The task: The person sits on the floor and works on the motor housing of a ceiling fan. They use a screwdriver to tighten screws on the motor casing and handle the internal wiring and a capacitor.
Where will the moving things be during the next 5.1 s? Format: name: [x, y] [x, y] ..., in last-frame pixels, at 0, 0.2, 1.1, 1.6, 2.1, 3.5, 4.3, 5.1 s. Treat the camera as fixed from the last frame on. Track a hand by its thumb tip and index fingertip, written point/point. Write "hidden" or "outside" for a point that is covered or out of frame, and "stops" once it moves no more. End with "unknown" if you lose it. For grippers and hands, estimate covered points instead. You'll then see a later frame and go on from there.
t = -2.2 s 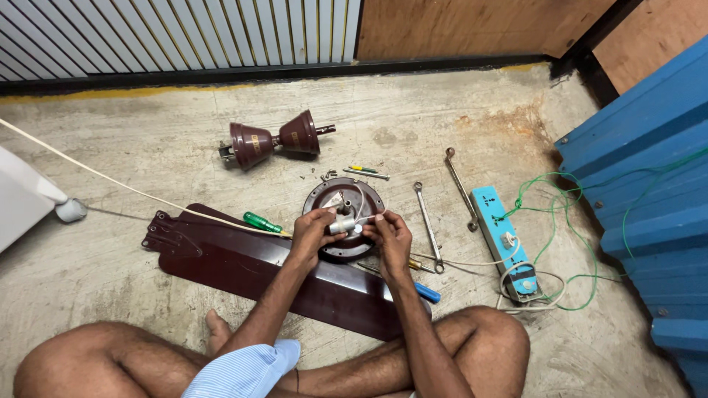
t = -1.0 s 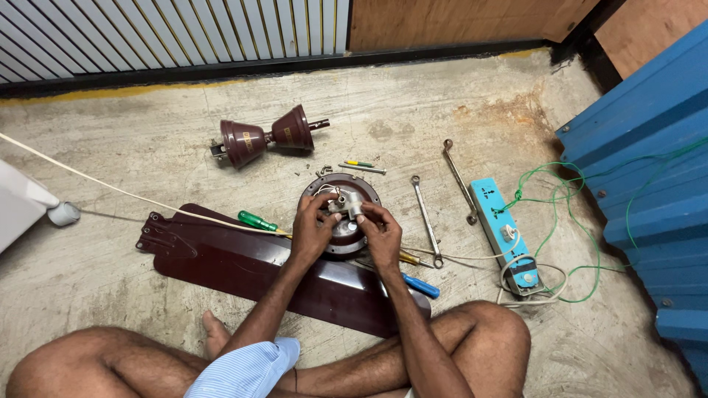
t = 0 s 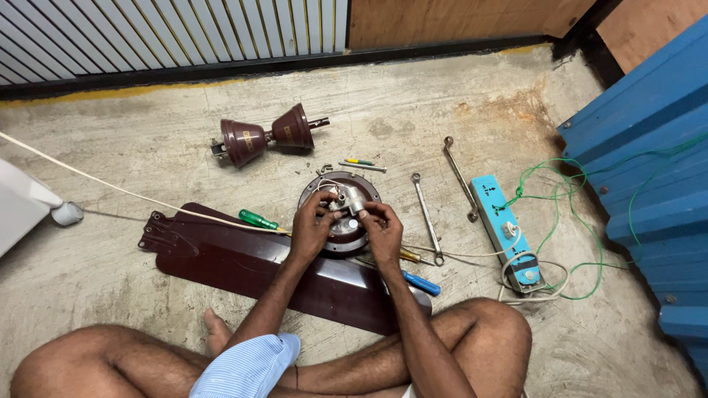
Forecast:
silver cylindrical capacitor: [354, 200] [354, 199] [351, 202] [349, 203] [347, 204] [361, 213] [361, 213] [348, 202]
left hand: [340, 214]/[338, 198] [340, 214]/[338, 198] [340, 213]/[331, 197] [332, 221]/[328, 204] [331, 221]/[325, 205] [343, 230]/[341, 212] [351, 232]/[344, 215] [329, 220]/[328, 201]
right hand: [362, 215]/[366, 205] [363, 214]/[366, 204] [367, 228]/[369, 222] [333, 188]/[335, 184] [277, 178]/[275, 170] [358, 233]/[367, 226] [360, 231]/[376, 230] [341, 216]/[359, 201]

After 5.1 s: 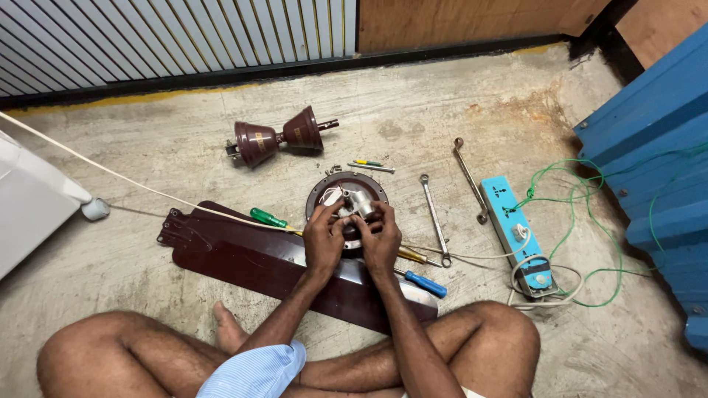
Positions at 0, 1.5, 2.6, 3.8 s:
right hand: [354, 217]/[372, 202] [354, 214]/[367, 195] [370, 218]/[376, 214] [394, 247]/[399, 236]

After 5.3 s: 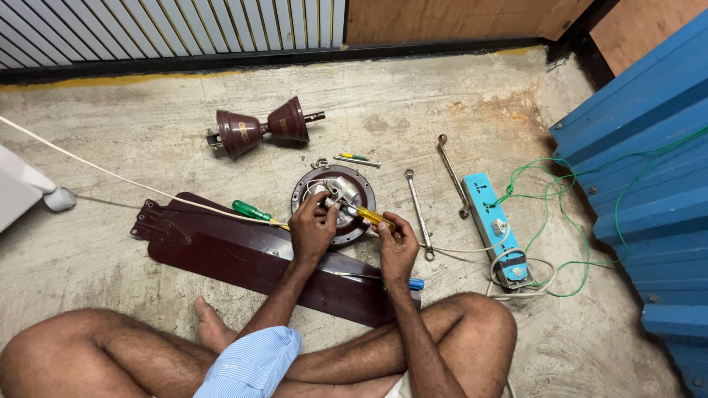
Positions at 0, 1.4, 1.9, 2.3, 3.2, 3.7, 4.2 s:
right hand: [382, 224]/[386, 214] [363, 224]/[368, 222] [361, 222]/[367, 218] [352, 224]/[360, 218] stops

